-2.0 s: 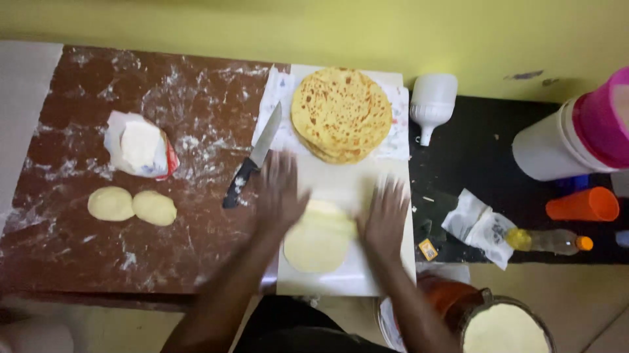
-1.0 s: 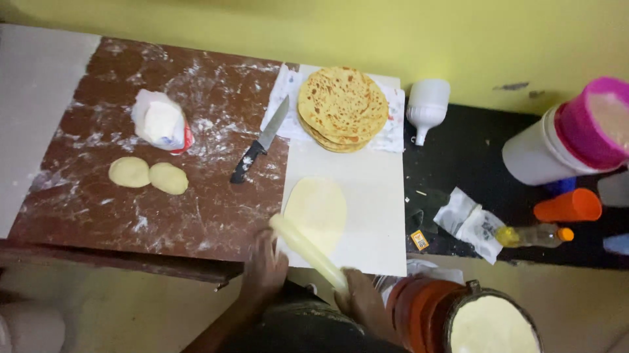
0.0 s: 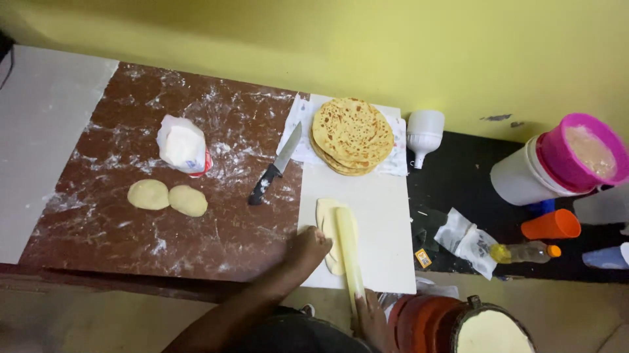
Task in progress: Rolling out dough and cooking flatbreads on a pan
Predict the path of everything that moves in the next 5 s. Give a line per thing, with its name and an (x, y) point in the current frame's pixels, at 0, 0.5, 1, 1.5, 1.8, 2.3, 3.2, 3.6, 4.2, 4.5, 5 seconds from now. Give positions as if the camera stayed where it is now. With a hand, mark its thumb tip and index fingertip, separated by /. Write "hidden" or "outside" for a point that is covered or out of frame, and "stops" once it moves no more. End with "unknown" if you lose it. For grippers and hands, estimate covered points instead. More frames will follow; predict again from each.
pale rolling pin: (351, 263) (348, 258) (365, 255) (364, 255) (362, 267) (372, 266) (321, 243) (320, 250) (357, 245) (373, 243) (336, 213)
raw dough sheet: (334, 233) (333, 233) (358, 228) (360, 212) (364, 225) (375, 227) (309, 217) (315, 217) (315, 227) (319, 227) (325, 224)
left hand: (328, 239)/(323, 241) (311, 229)/(320, 231) (257, 197)/(266, 197) (188, 151)/(184, 151) (186, 157)/(187, 159) (291, 189)/(309, 188) (273, 207)/(294, 216) (309, 229)/(319, 223) (341, 248)/(330, 212) (340, 266)/(343, 231) (322, 180)/(317, 153)
right hand: (359, 292)/(352, 290) (347, 293)/(356, 284) (379, 277)/(358, 287) (374, 274)/(352, 270) (370, 290)/(348, 301) (381, 285)/(361, 294) (335, 279)/(346, 259) (321, 275)/(326, 257) (359, 284)/(374, 271) (369, 281)/(387, 270) (363, 227)/(378, 216)

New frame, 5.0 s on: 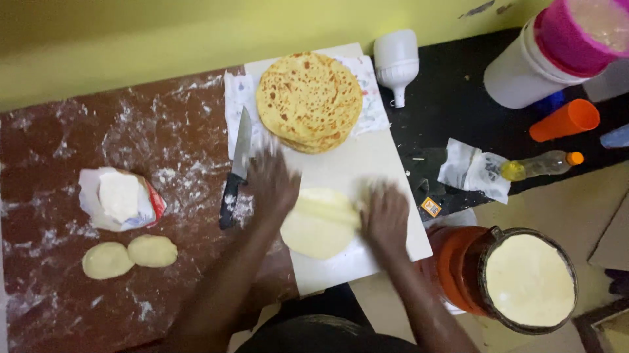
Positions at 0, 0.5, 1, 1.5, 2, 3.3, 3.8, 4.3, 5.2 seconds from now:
pale rolling pin: (326, 210) (324, 196) (325, 240) (325, 261) (317, 269) (342, 264) (346, 235) (358, 221) (343, 210)
raw dough sheet: (319, 224) (319, 224) (319, 224) (319, 224) (319, 224) (332, 237) (314, 224) (330, 226) (336, 218)
left hand: (298, 178)/(280, 151) (290, 180)/(275, 153) (288, 211)/(278, 194) (288, 266)/(283, 235) (288, 284)/(280, 257) (296, 247)/(294, 223) (349, 262)/(317, 221) (340, 256)/(332, 224) (317, 185)/(303, 154)
right hand: (361, 213)/(374, 195) (350, 210)/(361, 185) (359, 244)/(370, 218) (353, 278)/(370, 250) (353, 296)/(363, 277) (366, 292)/(356, 304) (364, 275)/(379, 256) (381, 267)/(393, 249) (370, 210)/(385, 187)

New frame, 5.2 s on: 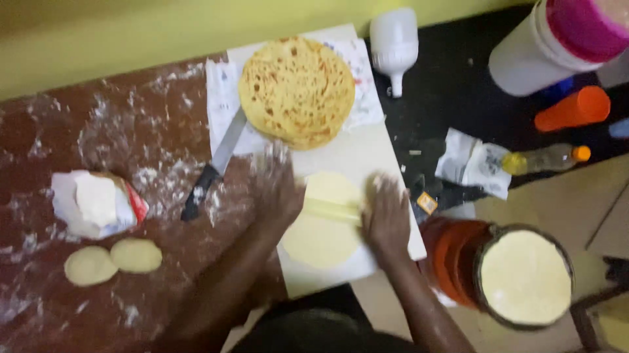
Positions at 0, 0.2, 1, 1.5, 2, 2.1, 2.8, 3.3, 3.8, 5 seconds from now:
pale rolling pin: (331, 210) (340, 191) (337, 210) (320, 272) (329, 280) (331, 280) (323, 268) (383, 232) (325, 225) (344, 238)
raw dough sheet: (322, 221) (322, 221) (322, 221) (322, 221) (322, 223) (336, 217) (299, 233) (315, 222) (322, 221) (322, 221)
left hand: (305, 183)/(288, 152) (319, 152)/(300, 118) (318, 196)/(300, 165) (272, 243)/(262, 216) (293, 217)/(294, 211) (327, 239)/(335, 233) (272, 213)/(267, 198) (363, 255)/(364, 214) (303, 195)/(288, 159) (320, 236)/(304, 200)
right hand: (360, 210)/(376, 185) (370, 177)/(394, 150) (364, 210)/(376, 185) (344, 303)/(353, 287) (340, 287)/(338, 277) (348, 281)/(340, 274) (349, 282)/(348, 266) (385, 269)/(399, 256) (356, 233)/(369, 214) (366, 232)/(378, 204)

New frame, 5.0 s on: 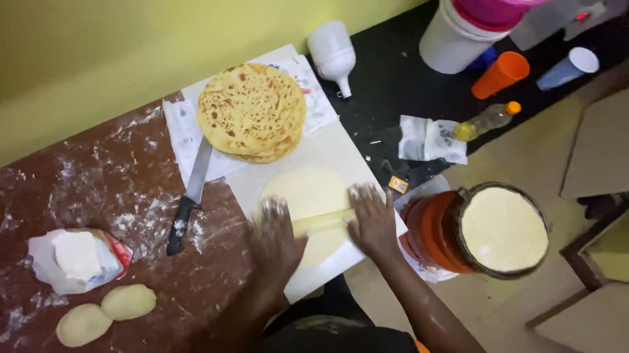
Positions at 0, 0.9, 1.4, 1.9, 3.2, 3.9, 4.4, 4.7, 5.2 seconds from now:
pale rolling pin: (322, 222) (244, 264) (235, 267) (249, 281) (261, 274) stops
oil bottle with orange cap: (486, 121) (486, 121) (486, 121) (489, 130) outside (616, 197) (591, 208) (532, 150) (464, 120)
pale round flatbread: (504, 228) (504, 228) (504, 228) (504, 228) (477, 230) (490, 234) (484, 226) stops
left hand: (306, 233)/(282, 202) (262, 267)/(242, 241) (246, 258)/(225, 245) (335, 310)/(303, 305) (509, 241)/(498, 213) (546, 270)/(532, 254) (459, 275)/(451, 268) (392, 262)/(382, 257) (203, 210)/(186, 214)
right hand: (347, 220)/(351, 191) (345, 272)/(349, 276) (452, 191)/(455, 185) (479, 125)/(492, 121) (623, 223)/(612, 218) (611, 204)/(593, 196) (588, 217)/(583, 200) (534, 157)/(539, 130) (465, 134)/(471, 117)

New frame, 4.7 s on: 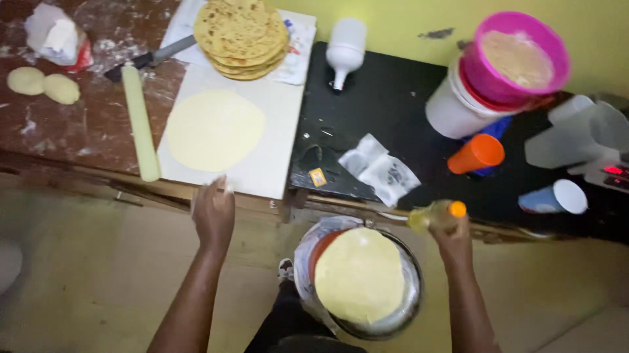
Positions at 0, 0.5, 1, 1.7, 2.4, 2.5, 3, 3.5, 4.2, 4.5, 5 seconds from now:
black-handled knife: (152, 58) (159, 54) (149, 12) (383, 253) (437, 316) (434, 319) outside outside (458, 343) (446, 336) (450, 335)
oil bottle with orange cap: (435, 217) (410, 164) stops
pale round flatbread: (360, 275) (360, 275) (360, 275) (360, 275) (361, 274) (362, 276) (377, 284) (376, 287) (373, 287) (370, 283) (368, 279)
left hand: (229, 190)/(224, 177) (151, 64)/(138, 58) (95, 12)/(98, 8) (374, 305)/(372, 279) (388, 291)/(387, 269) (392, 295)/(389, 270) (404, 302)/(404, 271) (401, 293)/(398, 263) (396, 294)/(396, 263) (391, 302)/(394, 264) (389, 304)/(389, 263)
right hand: (429, 219)/(456, 206) (401, 175)/(419, 168) (398, 225)/(408, 216) (386, 271)/(378, 269) (455, 331)/(446, 318) (452, 327)/(439, 320) outside outside outside outside/(457, 343) outside/(464, 347)

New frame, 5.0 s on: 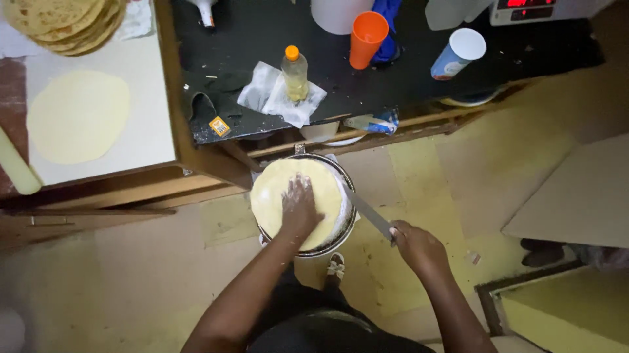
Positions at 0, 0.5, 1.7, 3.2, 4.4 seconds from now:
black-handled knife: (378, 222) (374, 214) (365, 232) (363, 203) (231, 222)
left hand: (321, 218)/(309, 181) (326, 210)/(314, 180) (310, 193)/(292, 172) (333, 250)/(335, 241) (249, 261)/(256, 259)
right hand: (396, 233)/(391, 228) (393, 224)/(387, 218) (378, 247)/(375, 237) (367, 228)/(368, 217) (284, 217)/(290, 184)

